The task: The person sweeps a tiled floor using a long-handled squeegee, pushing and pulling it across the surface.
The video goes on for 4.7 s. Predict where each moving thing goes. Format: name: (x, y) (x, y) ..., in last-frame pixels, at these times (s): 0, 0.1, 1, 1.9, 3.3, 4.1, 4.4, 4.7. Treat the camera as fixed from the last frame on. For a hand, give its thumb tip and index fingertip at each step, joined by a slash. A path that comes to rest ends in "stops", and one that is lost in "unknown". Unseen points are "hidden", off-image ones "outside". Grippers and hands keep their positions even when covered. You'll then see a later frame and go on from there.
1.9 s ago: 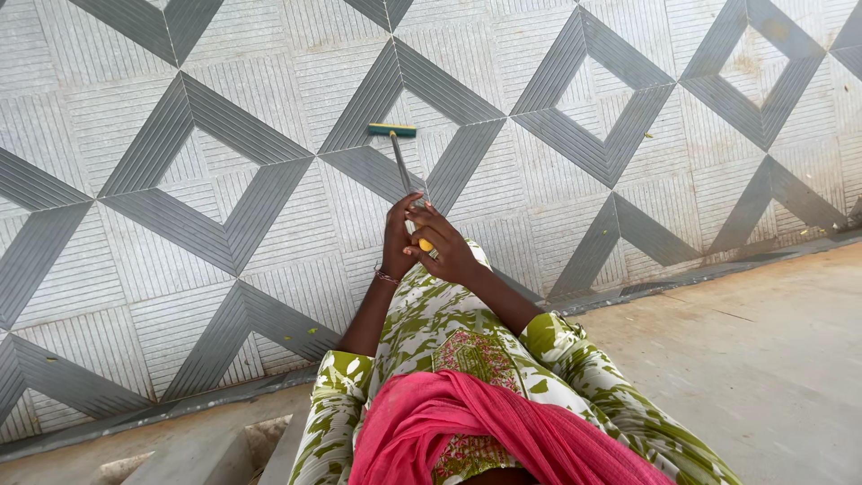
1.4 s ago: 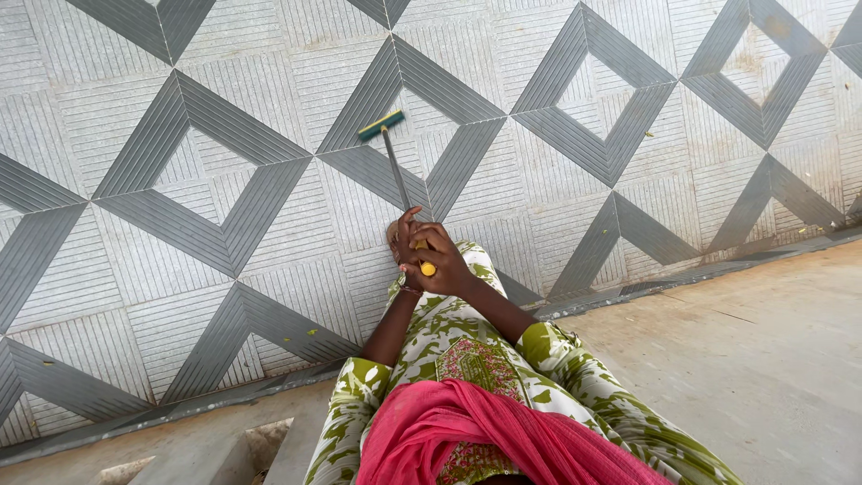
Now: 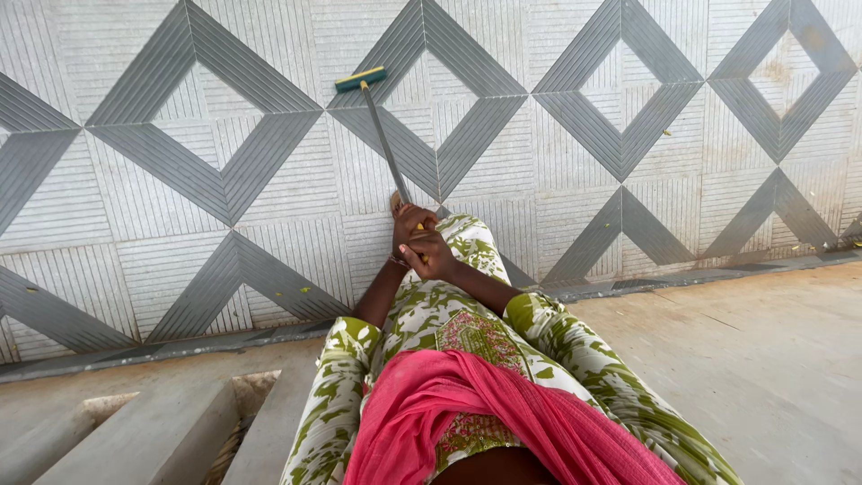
long-handled green and yellow squeegee: (389, 156) (389, 157) (372, 142) (394, 138) (430, 130) (492, 120) (491, 148) (496, 149)
left hand: (435, 218)/(433, 221) (434, 219)/(432, 215) (422, 202)/(418, 203) (431, 201)/(431, 198) (436, 200)/(443, 193) (485, 205)/(484, 206) (487, 211)/(486, 201) (490, 211)/(487, 202)
right hand: (400, 246)/(417, 256) (401, 240)/(418, 251) (395, 224)/(410, 237) (399, 215)/(401, 226) (406, 189)/(409, 211) (459, 201)/(453, 218) (475, 191)/(463, 210) (474, 195)/(466, 216)

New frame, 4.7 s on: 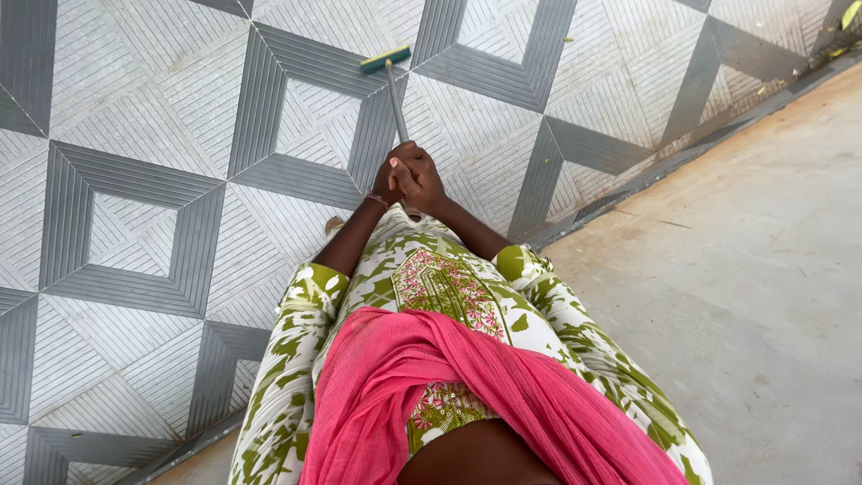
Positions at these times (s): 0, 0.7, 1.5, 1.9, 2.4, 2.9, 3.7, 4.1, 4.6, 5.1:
long-handled green and yellow squeegee: (397, 108) (382, 95) (383, 96) (373, 94) (372, 103) (360, 107) (335, 118) (326, 105) (326, 100) (331, 100)
left hand: (423, 171)/(417, 163) (420, 164)/(419, 153) (423, 166)/(422, 154) (410, 147)/(407, 137) (403, 170)/(401, 147) (394, 174)/(392, 150) (377, 198)/(368, 167) (374, 187)/(366, 156) (377, 182)/(365, 156) (378, 177)/(368, 149)
right hand: (391, 162)/(395, 185) (389, 174)/(400, 190) (389, 177)/(400, 188) (418, 175)/(391, 175) (404, 182)/(399, 173) (399, 187)/(395, 177) (385, 203)/(372, 192) (390, 202)/(369, 189) (381, 189)/(373, 176) (385, 188)/(372, 176)

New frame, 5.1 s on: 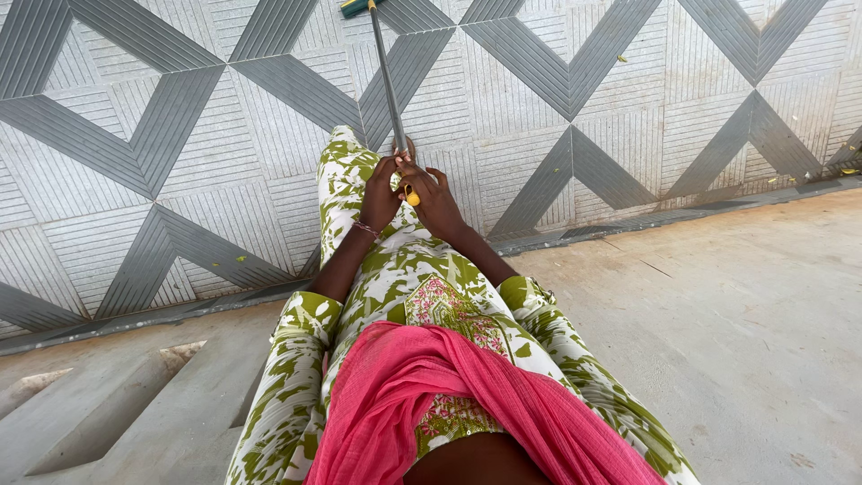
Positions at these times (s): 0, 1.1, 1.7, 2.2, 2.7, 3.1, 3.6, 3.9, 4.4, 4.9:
long-handled green and yellow squeegee: (389, 94) (445, 102) (446, 104) (442, 115) (442, 121) (421, 90) (412, 77) (407, 103) (390, 102) (392, 108)
left hand: (406, 183)/(408, 155) (430, 187)/(437, 165) (437, 185)/(449, 164) (430, 180)/(439, 162) (436, 198)/(443, 173) (426, 179)/(429, 157) (432, 169)/(430, 145) (436, 181)/(432, 164) (426, 184)/(430, 163) (430, 173)/(432, 152)
right hand: (410, 198)/(402, 183) (427, 185)/(422, 188) (441, 183)/(435, 184) (421, 185)/(417, 184) (433, 189)/(431, 188) (395, 189)/(398, 175) (400, 190)/(403, 173) (424, 201)/(429, 187) (420, 201)/(417, 191) (424, 186)/(424, 172)

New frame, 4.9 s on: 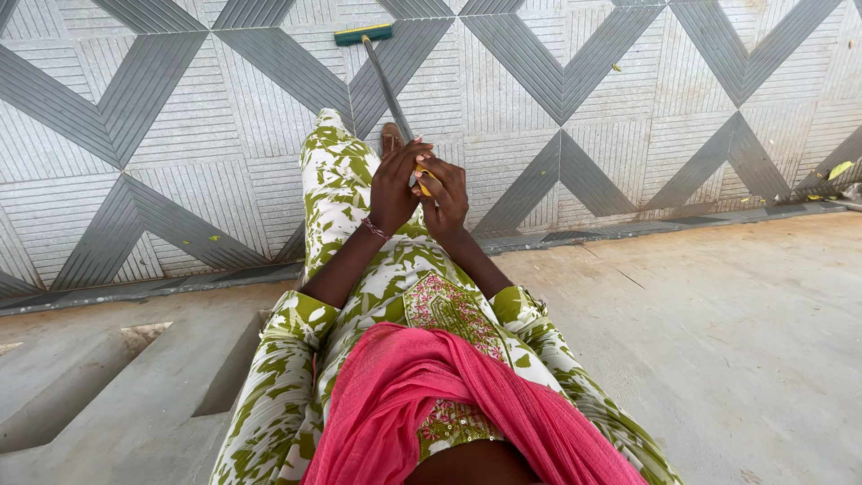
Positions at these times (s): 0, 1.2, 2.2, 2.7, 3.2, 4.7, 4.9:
long-handled green and yellow squeegee: (392, 102) (400, 81) (427, 81) (431, 84) (435, 88) (434, 81) (437, 79)
left hand: (423, 173)/(428, 153) (405, 180)/(419, 147) (425, 182)/(441, 152) (432, 186)/(448, 159) (440, 190)/(454, 166) (422, 178)/(439, 145) (426, 172)/(441, 137)
right hand: (417, 187)/(419, 173) (415, 183)/(407, 172) (427, 184)/(423, 170) (429, 189)/(429, 181) (434, 192)/(434, 189) (419, 184)/(421, 183) (420, 178)/(424, 175)

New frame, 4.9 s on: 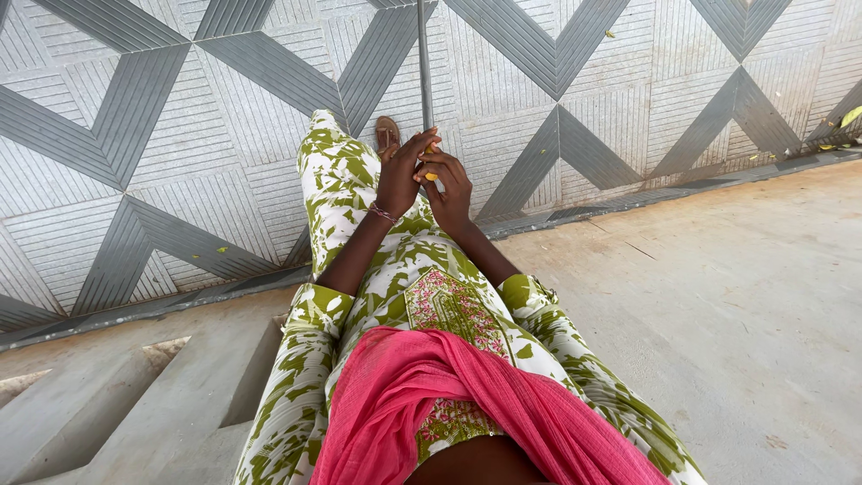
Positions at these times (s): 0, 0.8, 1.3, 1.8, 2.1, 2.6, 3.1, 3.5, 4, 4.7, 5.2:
long-handled green and yellow squeegee: (424, 70) (415, 85) (402, 91) (391, 94) (384, 92) (369, 87) (347, 88) (339, 83) (367, 113) (392, 107) (420, 118)
left hand: (424, 166)/(435, 130) (429, 172)/(441, 146) (419, 184)/(426, 153) (411, 191)/(418, 161) (409, 188)/(413, 159) (407, 184)/(412, 153) (401, 181)/(394, 156) (380, 175)/(377, 147) (393, 190)/(387, 169) (393, 194)/(395, 179) (439, 191)/(426, 185)
right hand: (418, 174)/(422, 171) (419, 182)/(431, 170) (413, 193)/(424, 183) (405, 205)/(414, 188) (401, 209)/(412, 189) (404, 200)/(408, 184) (391, 203)/(392, 190) (382, 194)/(386, 182) (378, 195)/(373, 187) (363, 186)/(360, 177) (384, 197)/(378, 189)

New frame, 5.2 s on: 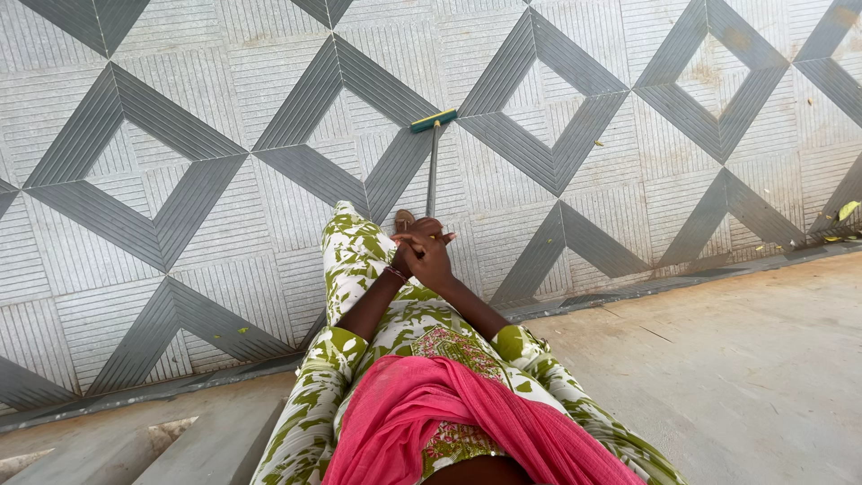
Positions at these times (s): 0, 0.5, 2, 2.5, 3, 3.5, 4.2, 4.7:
long-handled green and yellow squeegee: (432, 178) (415, 173) (390, 177) (400, 172) (400, 169) (400, 182) (402, 158) (393, 158)
left hand: (450, 241)/(439, 236) (452, 238)/(432, 243) (438, 246)/(427, 243) (446, 246)/(444, 247) (448, 241)/(446, 237) (449, 246)/(430, 246) (440, 222)/(433, 223) (436, 228)/(434, 221)
right hand: (401, 244)/(396, 237) (405, 250)/(401, 245) (407, 246)/(403, 256) (404, 252)/(399, 257) (407, 245)/(402, 251) (404, 240)/(396, 249) (416, 220)/(408, 234) (411, 219)/(405, 235)

